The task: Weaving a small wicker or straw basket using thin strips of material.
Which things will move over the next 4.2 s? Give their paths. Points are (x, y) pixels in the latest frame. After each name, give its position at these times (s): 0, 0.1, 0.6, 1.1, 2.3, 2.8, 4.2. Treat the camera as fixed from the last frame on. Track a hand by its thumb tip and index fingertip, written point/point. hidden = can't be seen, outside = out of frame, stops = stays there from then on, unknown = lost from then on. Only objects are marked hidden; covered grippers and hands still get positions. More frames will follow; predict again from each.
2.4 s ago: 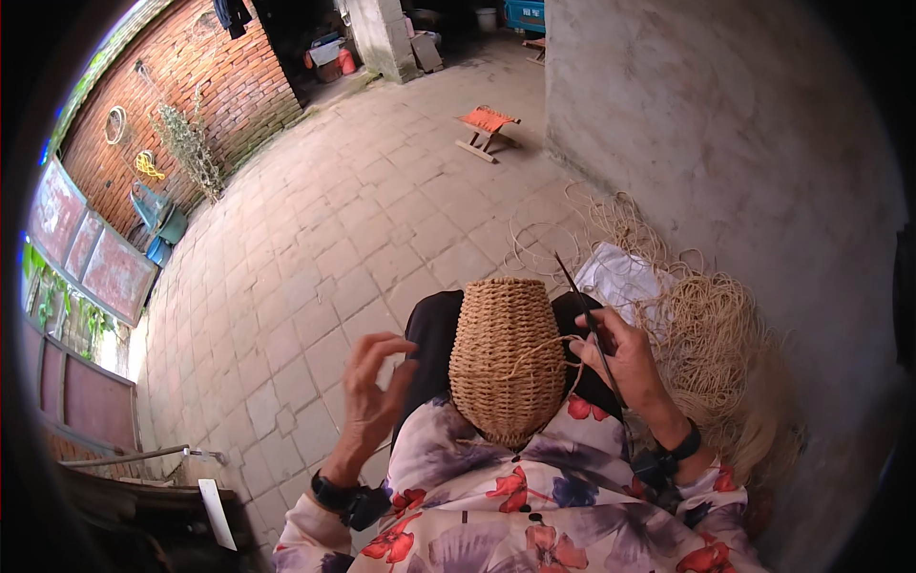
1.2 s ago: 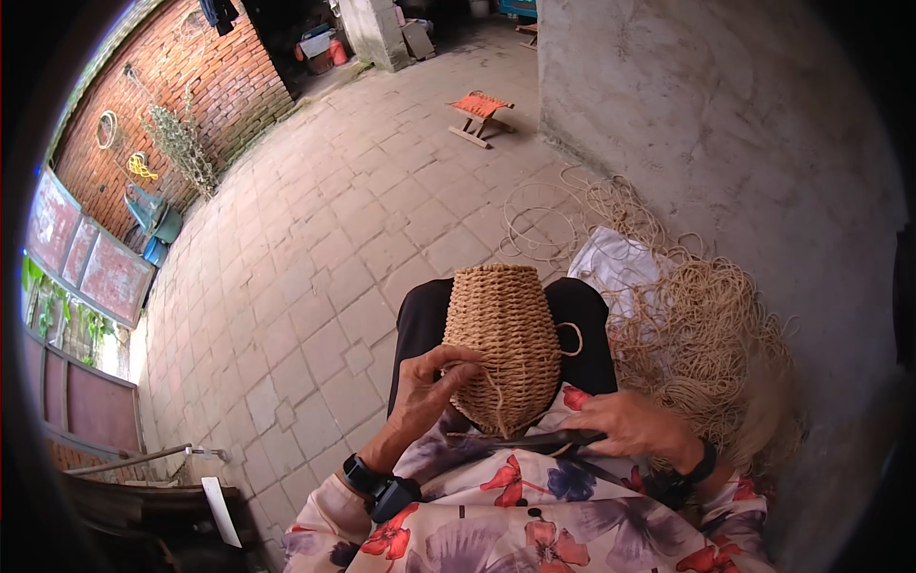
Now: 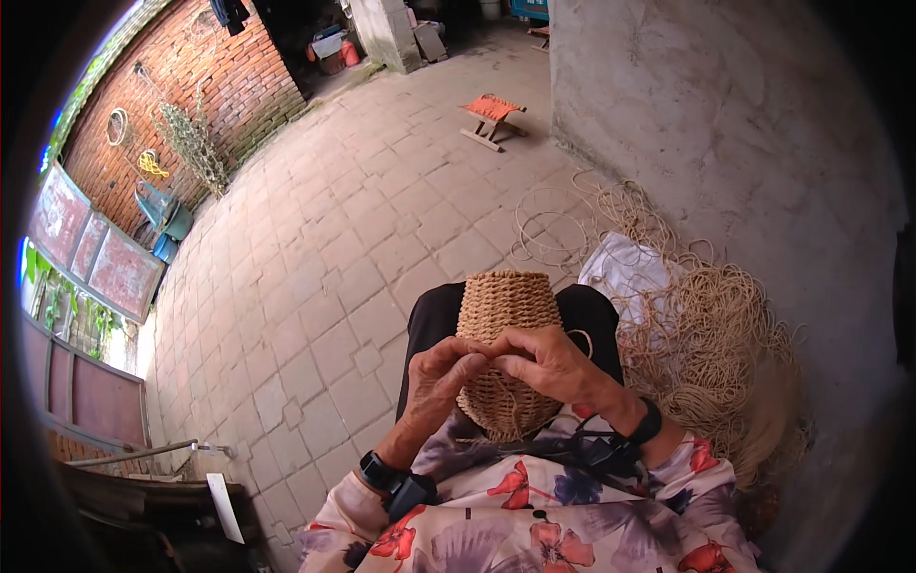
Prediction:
tan straw cord strand: (494, 362) (494, 363) (496, 362) (503, 369) (486, 378) (494, 374) (509, 386)
left hand: (479, 359)/(486, 354) (482, 354)/(481, 356) (495, 361)/(488, 370) (493, 376)/(483, 381) (458, 365)/(454, 382) (454, 366)/(449, 383) (485, 384)/(486, 378)
right hand: (499, 365)/(494, 358) (496, 366)/(488, 359) (496, 363)/(498, 363) (510, 345)/(511, 352) (499, 378)/(500, 369) (521, 346)/(522, 339) (519, 396)/(521, 383)

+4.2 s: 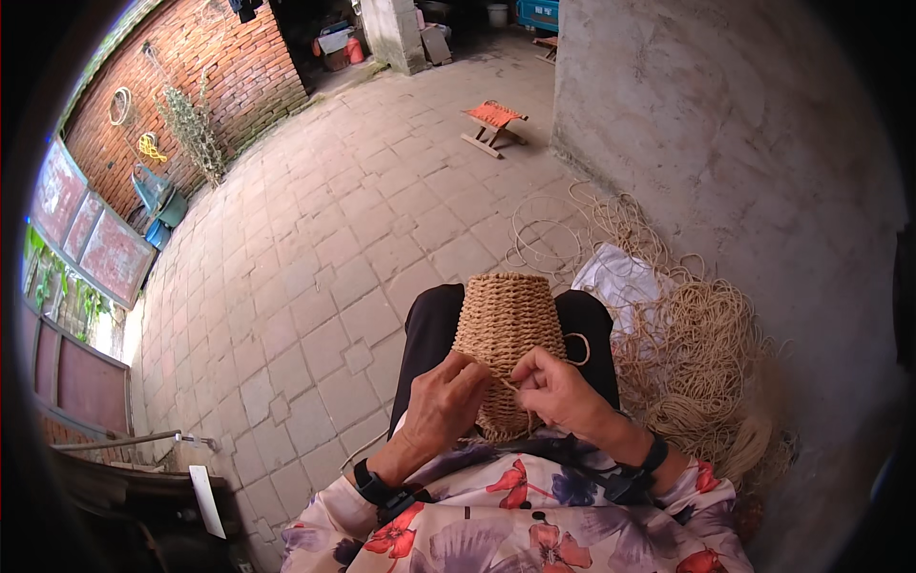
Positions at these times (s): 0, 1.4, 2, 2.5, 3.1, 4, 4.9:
tan straw cord strand: (508, 385) (501, 397) (508, 350) (495, 361) (508, 372) (522, 373) (529, 378)
right hand: (518, 396)/(520, 383) (513, 434)/(510, 429) (527, 344)/(526, 344) (500, 373)/(498, 367) (508, 367)/(508, 366) (508, 367)/(510, 366) (567, 390)/(563, 393)

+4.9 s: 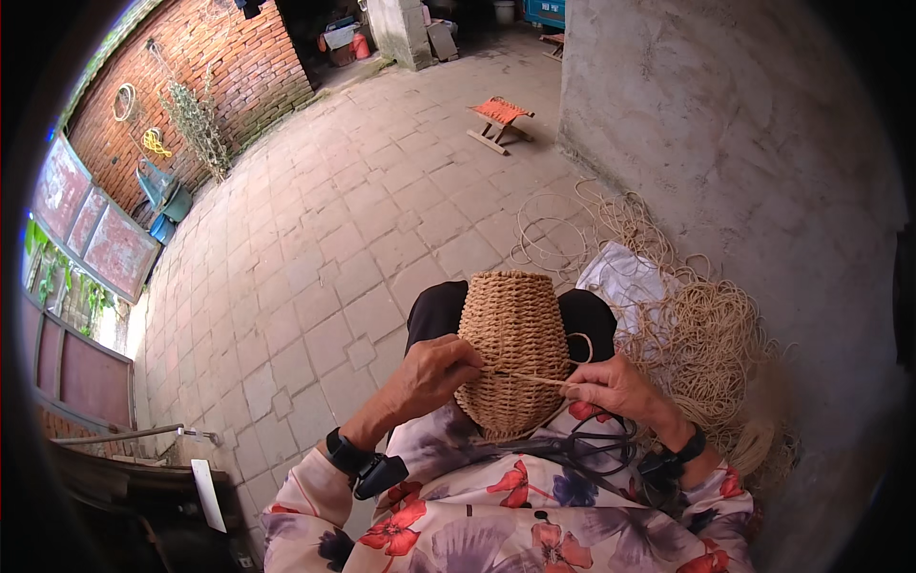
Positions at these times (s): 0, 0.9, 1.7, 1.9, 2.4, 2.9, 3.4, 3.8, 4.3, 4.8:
tan straw cord strand: (531, 378) (549, 379) (533, 386) (536, 385) (511, 376) stops
left hand: (476, 371)/(473, 365) (492, 366)/(487, 344) (470, 357)/(470, 359) (472, 358)/(469, 360) (477, 371)/(474, 386) (489, 357)/(496, 378) (489, 353)/(480, 385) (489, 367)/(475, 388) (494, 376)/(474, 391) (462, 354)/(477, 373)
right hand: (569, 392)/(565, 394) (569, 400)/(583, 392) (561, 397)/(560, 399) (563, 401)/(562, 401) (579, 320)/(575, 354) (575, 316)/(574, 350) (566, 317)/(573, 351) (563, 316)/(577, 352) (568, 324)/(580, 359) (560, 342)/(568, 375)

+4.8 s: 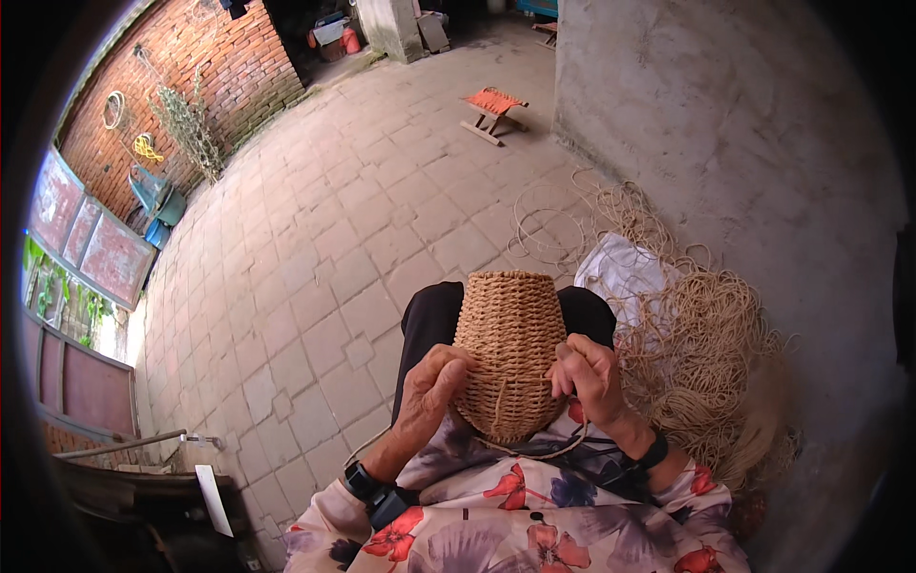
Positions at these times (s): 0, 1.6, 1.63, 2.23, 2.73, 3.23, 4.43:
tan straw cord strand: (514, 381) (511, 393) (508, 394) (491, 380) (485, 404) (494, 396) (492, 446)
left hand: (460, 359)/(475, 377) (501, 388)/(511, 381) (501, 389)/(512, 381) (499, 384)/(496, 375) (501, 384)/(495, 379) (499, 386)/(490, 381) (490, 388)/(499, 375)
right hand: (560, 345)/(570, 377) (512, 455)/(535, 444) (506, 456)/(529, 445) (500, 385)/(505, 389) (522, 369)/(517, 359) (512, 400)/(520, 394) (511, 374)/(504, 365)

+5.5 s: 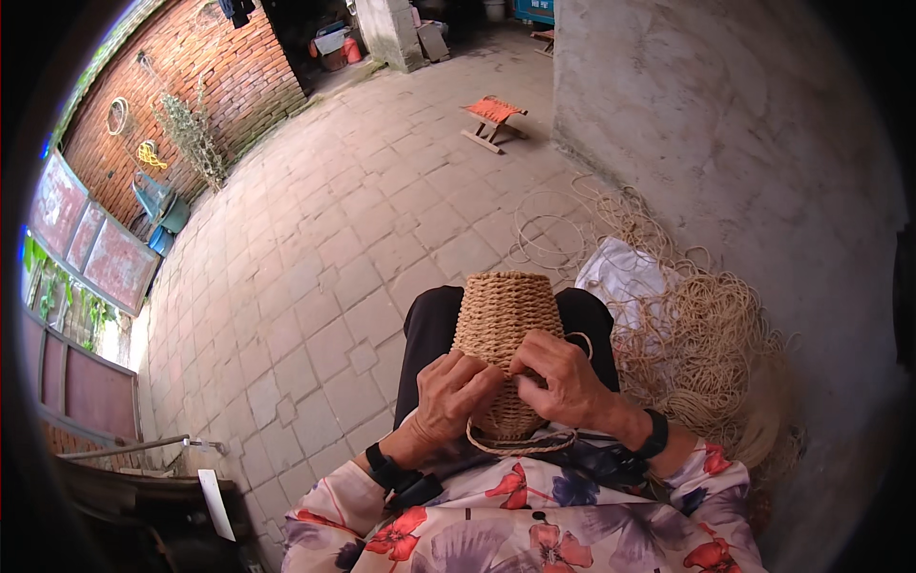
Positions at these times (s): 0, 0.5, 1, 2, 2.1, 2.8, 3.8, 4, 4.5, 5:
black scissors: (564, 451) (564, 451) (564, 451) (564, 451) (564, 451) (564, 451) (564, 451) (564, 451) (575, 448) (684, 338)
tan straw cord strand: (498, 450) (495, 443) (494, 437) (487, 375) (487, 374) (485, 384) (520, 399) stops
left hand: (496, 398)/(499, 375) (495, 391)/(499, 372) (479, 402)/(478, 388) (480, 377)/(482, 388) (480, 378)/(482, 389) (472, 387)/(474, 397) (489, 366)/(487, 335) (502, 371)/(494, 337) (498, 401)/(493, 362) (523, 372)/(522, 353)
right hand: (525, 377)/(524, 370) (526, 374)/(525, 366) (540, 367)/(545, 365) (516, 378)/(523, 368) (518, 378)/(524, 369) (511, 377)/(507, 371) (560, 351)/(559, 336) (582, 348)/(580, 340) (596, 462)/(593, 433) (678, 370)/(683, 342)

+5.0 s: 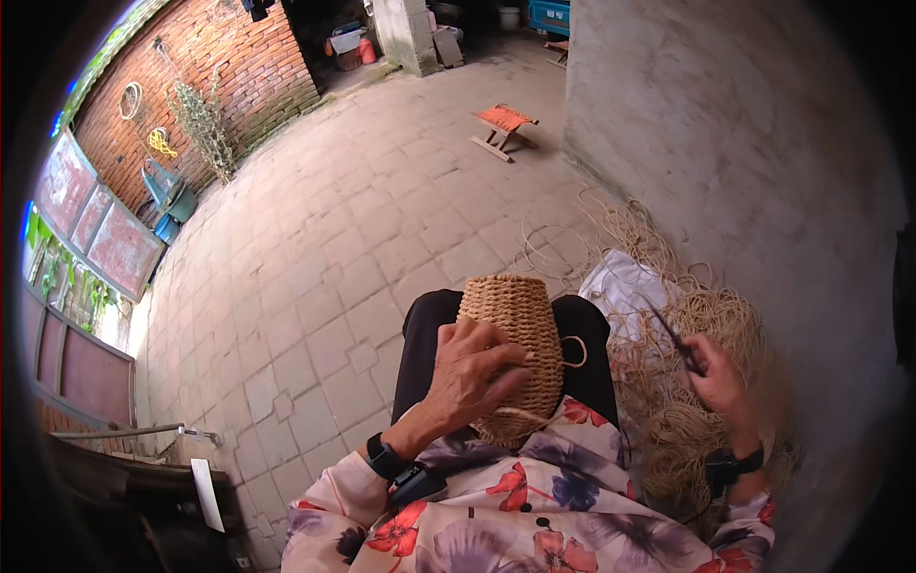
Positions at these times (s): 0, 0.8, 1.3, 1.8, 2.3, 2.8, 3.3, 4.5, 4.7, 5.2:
black scissors: (681, 348) (554, 390) (576, 396) (551, 387) (530, 387) (570, 384) (512, 392) (581, 410) (575, 412) (575, 392)
tan straw cord strand: (521, 414) (502, 417) (490, 449) (480, 430) (477, 421) (477, 437) (462, 394) (509, 465) stops
left hand: (520, 375)/(520, 356) (484, 391)/(471, 385) (489, 412)/(479, 398) (474, 391)/(468, 391) (477, 384)/(467, 386) (475, 409)/(459, 405) (450, 402)/(445, 411) (483, 403)/(487, 393) (483, 395)/(482, 390) (482, 395)/(481, 386)
right hand: (675, 380)/(681, 352) (560, 419)/(561, 382) (601, 419)/(588, 385) (574, 407)/(560, 376) (549, 412)/(543, 378) (590, 405)/(582, 375) (537, 407)/(526, 383) (581, 445)/(577, 399) (577, 447)/(568, 400) (576, 430)/(573, 380)

